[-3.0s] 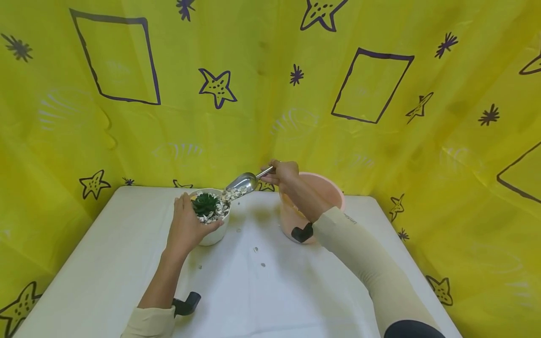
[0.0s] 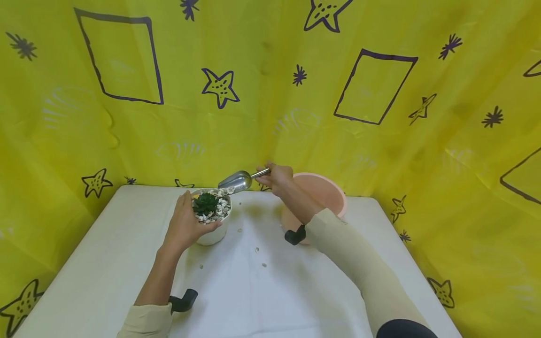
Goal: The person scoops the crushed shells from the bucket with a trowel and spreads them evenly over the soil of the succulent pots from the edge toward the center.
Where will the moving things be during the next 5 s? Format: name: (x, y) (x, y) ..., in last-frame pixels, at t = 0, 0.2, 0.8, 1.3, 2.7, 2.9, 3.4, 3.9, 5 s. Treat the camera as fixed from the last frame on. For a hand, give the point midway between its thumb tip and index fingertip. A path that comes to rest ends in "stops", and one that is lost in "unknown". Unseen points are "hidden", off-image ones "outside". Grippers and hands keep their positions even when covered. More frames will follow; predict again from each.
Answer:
metal scoop trowel: (240, 180) (243, 182) (240, 180) (232, 178) (237, 174) (242, 175) (260, 180) (308, 178) (312, 205)
right hand: (271, 163) (273, 164) (271, 161) (264, 160) (268, 154) (274, 156) (294, 162) (346, 166) (330, 183)

